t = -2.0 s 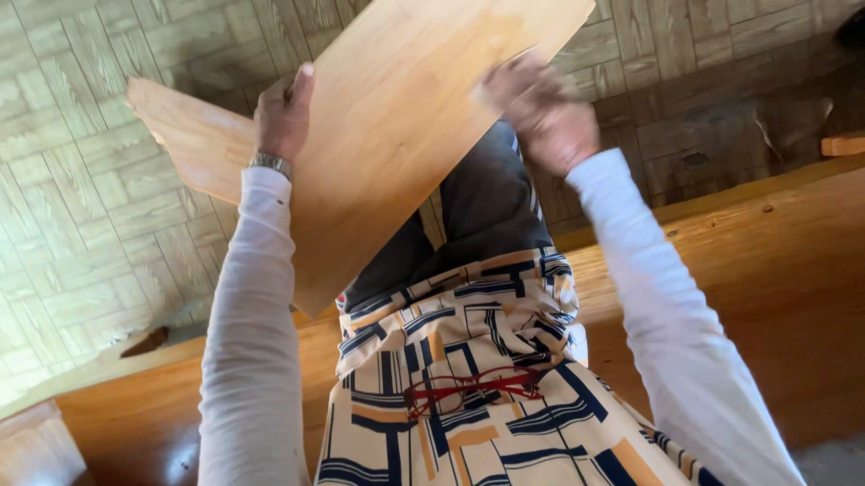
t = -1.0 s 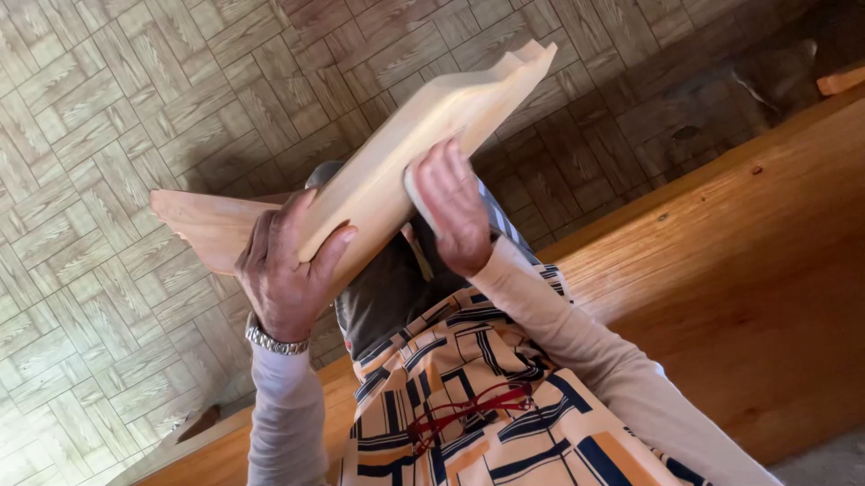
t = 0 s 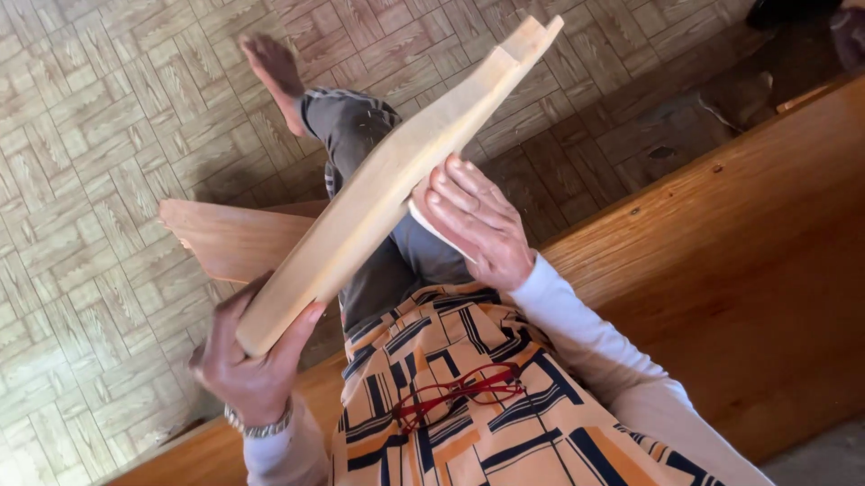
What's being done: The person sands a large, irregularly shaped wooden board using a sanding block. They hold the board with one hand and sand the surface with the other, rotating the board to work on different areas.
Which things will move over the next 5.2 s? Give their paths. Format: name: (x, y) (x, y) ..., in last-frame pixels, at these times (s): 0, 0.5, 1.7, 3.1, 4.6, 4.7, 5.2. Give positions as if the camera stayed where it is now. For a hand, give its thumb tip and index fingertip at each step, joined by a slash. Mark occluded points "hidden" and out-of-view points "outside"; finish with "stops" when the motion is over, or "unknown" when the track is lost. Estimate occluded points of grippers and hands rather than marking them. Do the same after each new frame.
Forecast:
shaped light wooden board: (385, 189) (367, 234) (356, 198) (334, 209) (316, 220) (317, 220) (319, 213)
reddish sanding block: (439, 219) (460, 130) (413, 131) (424, 134) (341, 147) (341, 147) (353, 131)
left hand: (319, 302)/(260, 287) (360, 265)/(326, 250) (329, 209)/(305, 198) (325, 215)/(299, 201) (326, 214)/(301, 203) (326, 213)/(302, 202) (323, 218)/(296, 210)
right hand: (449, 224)/(433, 196) (473, 154)/(462, 124) (413, 141)/(395, 121) (421, 144)/(405, 130) (367, 146)/(315, 143) (357, 149)/(326, 148) (375, 148)/(322, 139)

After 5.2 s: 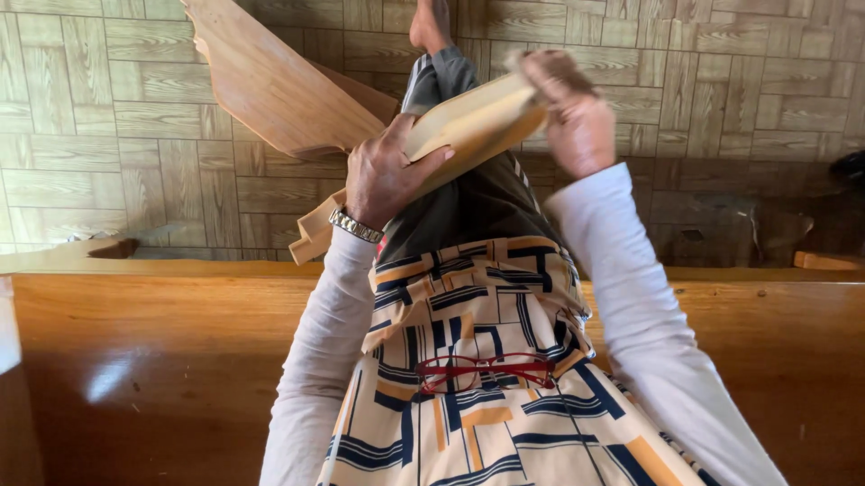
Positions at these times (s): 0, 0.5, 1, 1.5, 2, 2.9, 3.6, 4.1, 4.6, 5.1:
shaped light wooden board: (446, 142) (454, 143) (470, 139) (470, 134) (465, 140) (463, 146) (487, 127) stops
reddish sanding block: (541, 77) (545, 66) (547, 61) (565, 61) (547, 58) (466, 93) (548, 51) (556, 59) (560, 64) (572, 92)
left hand: (449, 152)/(420, 122) (450, 152)/(417, 135) (460, 157)/(433, 133) (451, 153)/(420, 139) (451, 151)/(422, 133) (434, 146)/(409, 141) (454, 140)/(431, 111) (459, 130)/(449, 85) (450, 134)/(426, 98) (448, 143)/(427, 109)
right hand: (541, 106)/(509, 68) (547, 100)/(518, 54) (539, 99)/(523, 65) (550, 92)/(542, 41) (548, 99)/(516, 50) (455, 111)/(442, 93) (548, 87)/(529, 42) (559, 75)/(547, 49) (556, 83)/(551, 49) (567, 117)/(560, 73)

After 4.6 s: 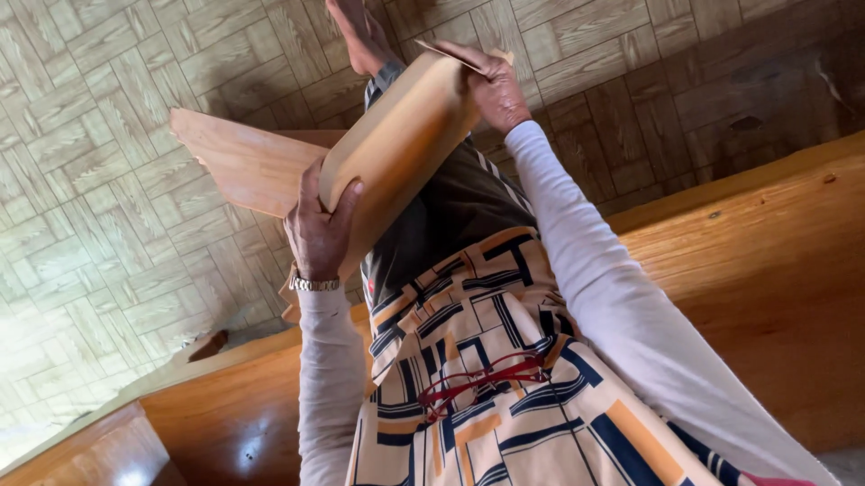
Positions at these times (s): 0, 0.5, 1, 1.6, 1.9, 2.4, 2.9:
shaped light wooden board: (392, 155) (399, 159) (380, 165) (357, 198) (356, 202) (376, 168) (382, 145)
reddish sanding block: (453, 57) (483, 74) (479, 67) (363, 123) (351, 129) (327, 196) (329, 193)
left hand: (357, 185)/(325, 162) (362, 193)/(332, 170) (367, 197)/(333, 173) (350, 246)/(319, 229) (345, 261)/(315, 244) (349, 265)/(314, 258) (351, 261)/(313, 267)
right hand: (459, 75)/(434, 49) (492, 99)/(460, 63) (482, 87)/(449, 59) (393, 130)/(340, 121) (370, 145)/(325, 132) (340, 207)/(299, 219) (350, 201)/(299, 226)

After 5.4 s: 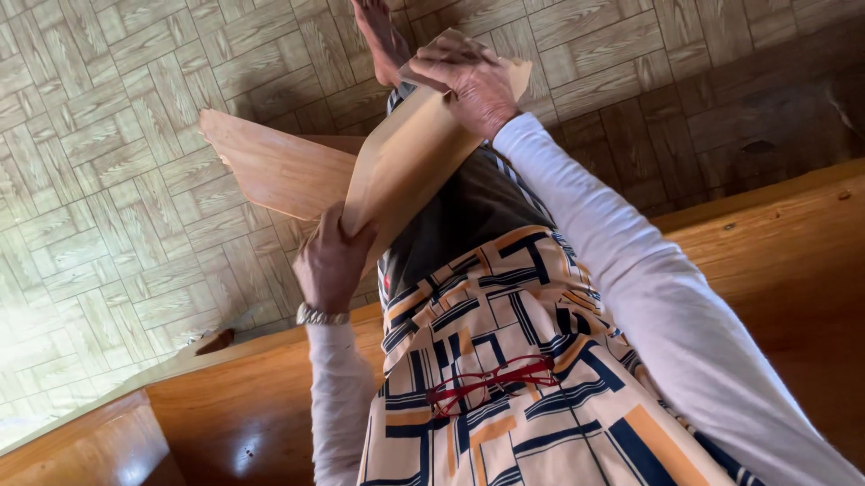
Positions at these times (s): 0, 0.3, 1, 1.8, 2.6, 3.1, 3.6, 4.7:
shaped light wooden board: (406, 165) (420, 158) (413, 146) (423, 138) (445, 146) stops
reddish sanding block: (439, 63) (391, 108) (451, 43) (438, 74) (566, 84) (602, 77) (623, 62) (599, 96)
left hand: (376, 223)/(345, 207) (396, 168)/(360, 162) (381, 192)/(351, 188) (415, 157)/(367, 140) (422, 171)/(382, 147) (428, 164)/(391, 138) (427, 161)/(391, 133) (441, 167)/(409, 137)
right hand: (454, 84)/(408, 64) (397, 130)/(378, 98) (474, 80)/(423, 38) (472, 107)/(424, 67) (591, 103)/(541, 73) (589, 89)/(565, 73) (585, 73)/(581, 66) (585, 112)/(559, 92)

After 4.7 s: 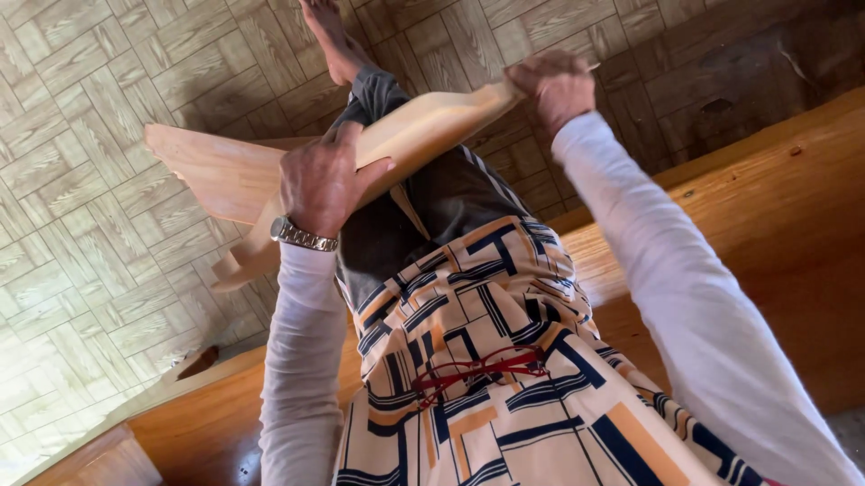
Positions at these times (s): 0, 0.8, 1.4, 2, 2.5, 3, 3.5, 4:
shaped light wooden board: (392, 151) (387, 159) (380, 226) (394, 223) (399, 210) (389, 215) (361, 149) (357, 156)
reddish sanding block: (547, 74) (528, 95) (465, 144) (473, 135) (355, 218) (564, 68) outside (340, 98)
left hand: (390, 168)/(351, 141) (399, 177)/(362, 150) (425, 280)/(418, 253) (236, 236)/(234, 238) (229, 261)/(246, 261) (184, 252)/(209, 245) (86, 264)/(115, 224) (162, 238)/(180, 222)
right hand: (536, 92)/(507, 74) (523, 104)/(499, 85) (481, 151)/(447, 143) (492, 149)/(454, 135) (354, 232)/(324, 212) (565, 83)/(541, 77) outside (361, 108)/(329, 73)

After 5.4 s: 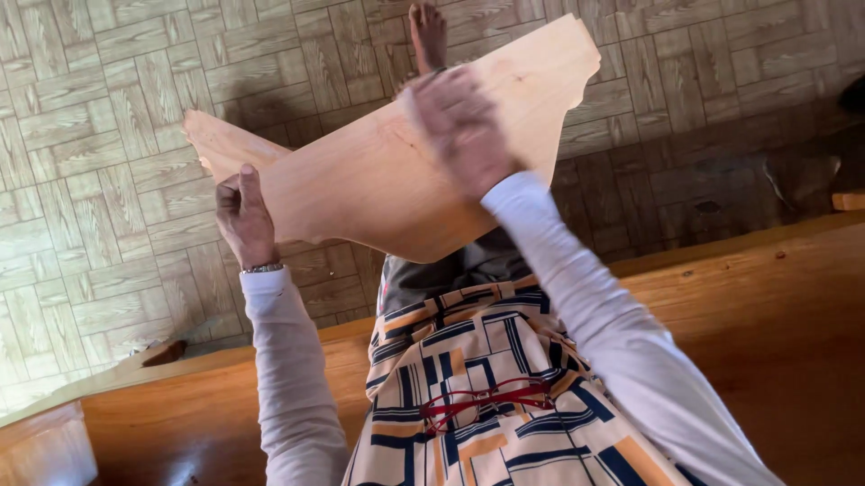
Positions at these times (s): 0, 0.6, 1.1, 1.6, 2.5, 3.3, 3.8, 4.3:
shaped light wooden board: (412, 159) (453, 155) (436, 152) (466, 138) (456, 148) (473, 80) (464, 18) (446, 149)
reddish sanding block: (435, 105) (540, 88) (479, 127) (343, 171) (544, 156) (629, 150) (605, 9) (487, 154)
left hand: (247, 167)/(254, 186) (305, 166)/(307, 178) (273, 172)/(300, 177) (274, 171)/(311, 173) (471, 91)/(442, 97) (477, 19)/(469, 13) outside (402, 169)/(405, 164)
right hand: (449, 101)/(430, 80) (515, 111)/(513, 68) (470, 162)/(460, 131) (345, 213)/(333, 166) (529, 181)/(519, 157) (659, 157)/(650, 183) (598, 62)/outside (476, 174)/(472, 139)

